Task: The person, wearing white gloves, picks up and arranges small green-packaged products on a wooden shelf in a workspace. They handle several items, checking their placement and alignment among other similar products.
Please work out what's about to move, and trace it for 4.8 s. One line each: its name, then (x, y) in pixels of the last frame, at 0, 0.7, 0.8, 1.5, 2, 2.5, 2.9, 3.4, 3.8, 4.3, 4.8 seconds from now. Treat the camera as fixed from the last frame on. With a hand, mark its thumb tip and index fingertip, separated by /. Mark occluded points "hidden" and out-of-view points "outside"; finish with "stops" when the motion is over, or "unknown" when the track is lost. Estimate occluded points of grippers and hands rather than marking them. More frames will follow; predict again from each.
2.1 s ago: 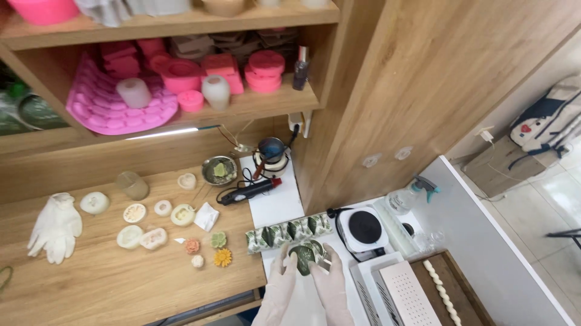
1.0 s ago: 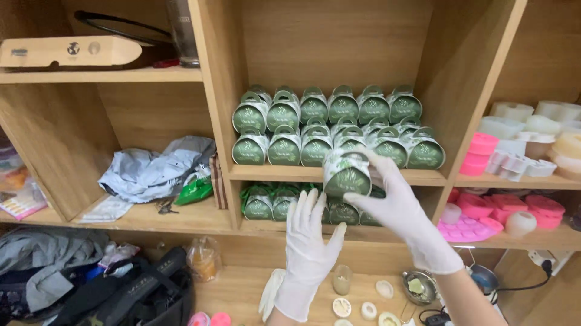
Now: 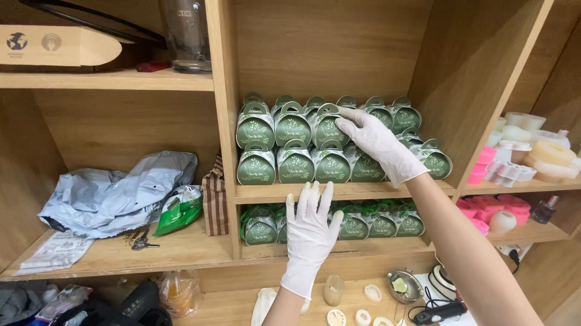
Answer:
green leaf-print gift box: outside outside outside outside outside outside outside outside (451, 289) (392, 111) (376, 122)
left hand: (340, 214)/(328, 184) (347, 214)/(328, 181) (359, 215)/(334, 183) outside outside outside outside outside (408, 315)/(427, 306) (379, 222)/(366, 181) (364, 214)/(356, 178)
right hand: (338, 123)/(338, 110) (375, 140)/(379, 113) (401, 160)/(403, 134) outside outside outside outside outside/(508, 315) outside/(469, 259) (391, 129)/(388, 93) (377, 131)/(378, 105)

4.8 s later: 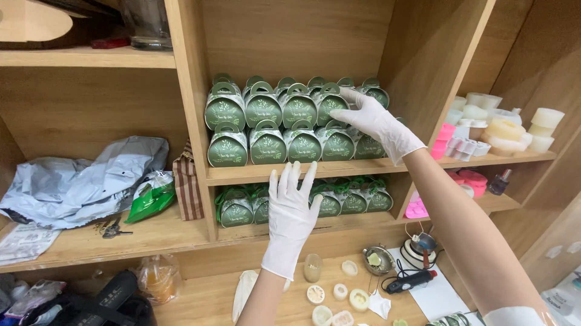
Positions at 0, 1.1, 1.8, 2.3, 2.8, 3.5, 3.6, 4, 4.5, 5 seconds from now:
green leaf-print gift box: (495, 321) (495, 321) (481, 309) (468, 314) (453, 319) (393, 102) (379, 96) (367, 111) (366, 117) (368, 118)
left hand: (321, 197)/(312, 162) (442, 279)/(438, 261) outside outside (440, 325)/(412, 308) (391, 193)/(380, 165) (385, 192)/(375, 166) (376, 194)/(364, 170) (377, 194)/(366, 169) (383, 197)/(369, 170)
right hand: (333, 116)/(335, 91) (541, 276)/(525, 270) (480, 317)/(493, 302) unknown

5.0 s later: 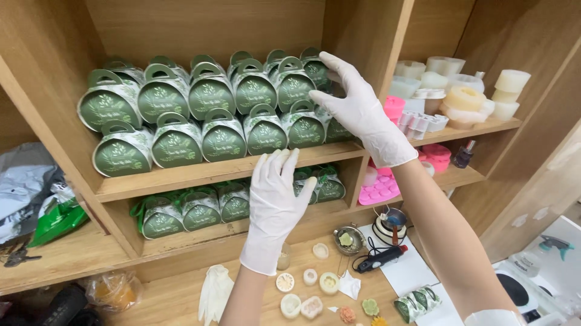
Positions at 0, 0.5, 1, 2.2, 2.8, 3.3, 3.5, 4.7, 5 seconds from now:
green leaf-print gift box: (427, 299) (427, 299) (427, 299) (455, 268) (395, 201) (354, 116) (340, 69) (310, 80) (317, 81)
left hand: (312, 178)/(294, 149) (430, 261)/(427, 245) (445, 311)/(434, 299) (434, 304)/(389, 281) (397, 227)/(345, 179) (356, 153)/(304, 118) (342, 165)/(315, 130) (328, 177)/(305, 148) (328, 180)/(304, 150)
right hand: (314, 96)/(323, 54) (442, 260)/(439, 248) (469, 293)/(467, 280) (463, 271)/(457, 252) (430, 226)/(407, 158) (364, 146)/(347, 91) (361, 85)/(327, 57) (330, 80)/(305, 61) (332, 68)/(305, 50)

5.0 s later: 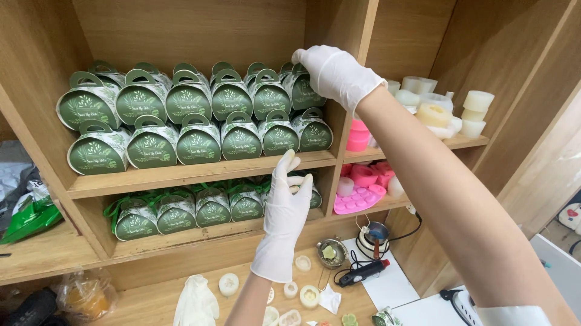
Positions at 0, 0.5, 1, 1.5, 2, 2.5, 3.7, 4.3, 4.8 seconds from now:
green leaf-print gift box: (386, 318) (386, 318) (386, 318) (386, 318) outside (366, 297) (143, 49) (143, 65) (106, 65)
left hand: (311, 181)/(290, 151) (313, 183)/(291, 154) (370, 271)/(367, 257) outside outside/(359, 316) (362, 310)/(330, 278) (192, 230)/(166, 201) (194, 226)/(168, 197) (187, 230)/(157, 203)
right hand: (319, 77)/(294, 60) (327, 81)/(296, 55) (439, 250)/(430, 234) outside/(405, 314) outside/(397, 314) (399, 310)/(386, 271) (146, 66)/(156, 24) (143, 66)/(146, 21) (137, 58)/(128, 25)

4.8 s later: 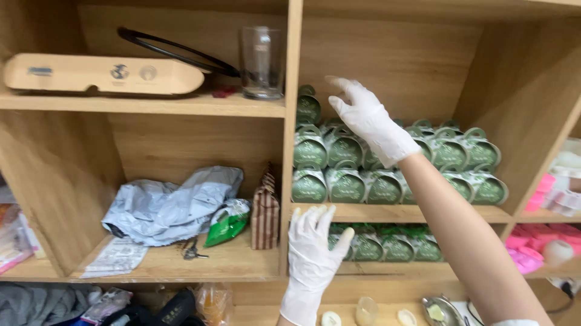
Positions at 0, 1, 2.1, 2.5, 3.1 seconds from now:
left hand: (350, 233)/(331, 207) outside unknown
right hand: (332, 103)/(328, 81) outside unknown

